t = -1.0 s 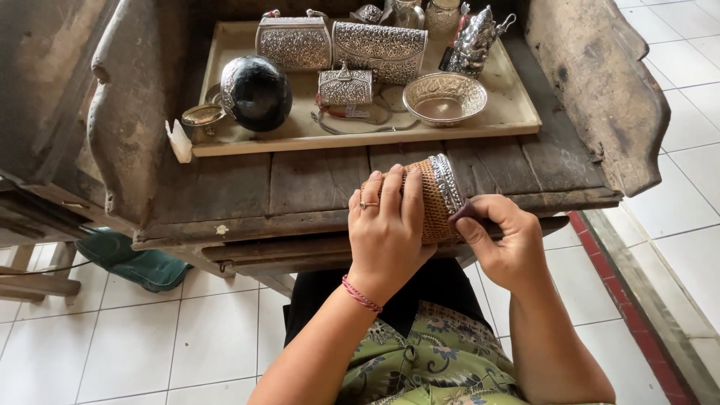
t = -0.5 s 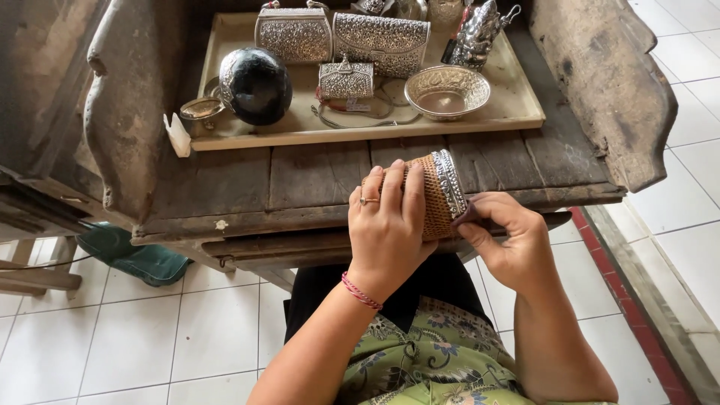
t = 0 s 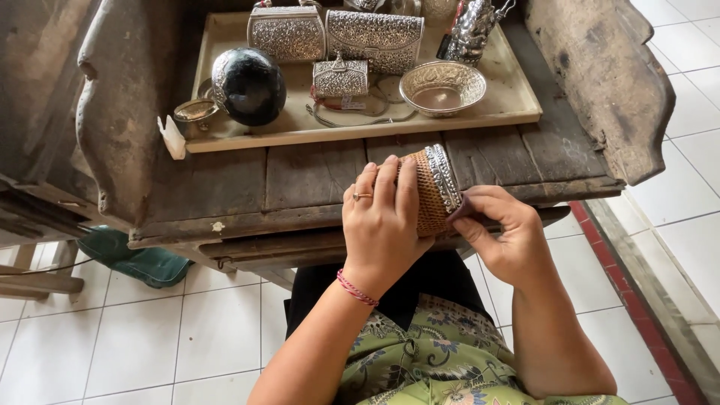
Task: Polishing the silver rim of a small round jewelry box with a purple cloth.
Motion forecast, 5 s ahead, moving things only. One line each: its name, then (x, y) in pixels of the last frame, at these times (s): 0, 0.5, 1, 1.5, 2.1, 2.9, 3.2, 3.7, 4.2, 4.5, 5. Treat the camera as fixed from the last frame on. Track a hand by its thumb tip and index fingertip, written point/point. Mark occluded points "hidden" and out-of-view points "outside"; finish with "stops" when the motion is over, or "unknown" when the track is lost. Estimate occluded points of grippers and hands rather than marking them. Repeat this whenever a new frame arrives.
round woven box with silver rim: (421, 194) (420, 197) (424, 198) (424, 200) (428, 205) (418, 193) (418, 192) (416, 188) (410, 181) stops
small purple polishing cloth: (461, 208) (464, 198) (469, 197) (471, 194) (476, 199) (454, 204) (453, 206) (446, 195) (434, 193) (446, 200) (445, 203)
left hand: (419, 227)/(411, 159) (422, 208)/(421, 170) (420, 205)/(426, 170) (433, 202)/(432, 177) (437, 207)/(437, 183) (424, 207)/(414, 163) (421, 215)/(411, 159) (426, 207)/(406, 154) (423, 209)/(393, 145) (429, 202)/(394, 145) (422, 215)/(392, 145)
right hand: (452, 217)/(456, 216) (450, 200)/(457, 205) (460, 197)/(462, 210) (463, 196)/(461, 209) (462, 204)/(467, 220) (455, 200)/(459, 206) (451, 207)/(458, 211) (441, 197)/(450, 199) (432, 195)/(438, 196) (443, 202)/(447, 192) (447, 206)/(453, 197)

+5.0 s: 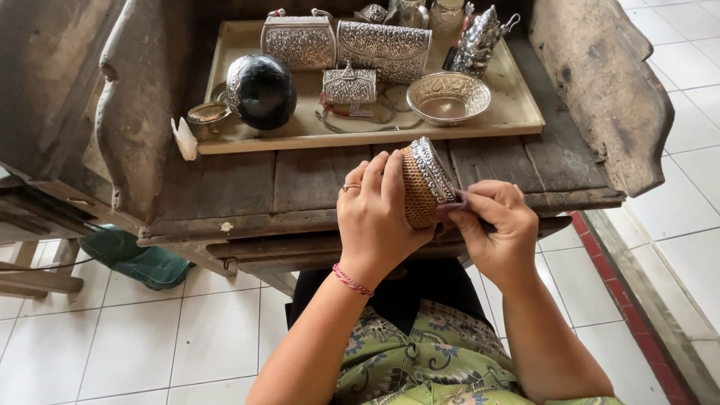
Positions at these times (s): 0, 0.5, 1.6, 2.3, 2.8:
round woven box with silver rim: (416, 187) (414, 184) (417, 192) (424, 193) (434, 200)
small purple polishing cloth: (450, 208) (445, 209) (448, 211) (450, 204) (467, 206)
left hand: (427, 220)/(399, 151) (424, 221)/(394, 148) (428, 239)/(396, 163) (440, 243)/(400, 163) (449, 236)/(413, 173)
right hand: (451, 212)/(457, 203) (445, 211)/(450, 202) (445, 214)/(448, 211) (449, 200)/(453, 210) (466, 204)/(466, 208)

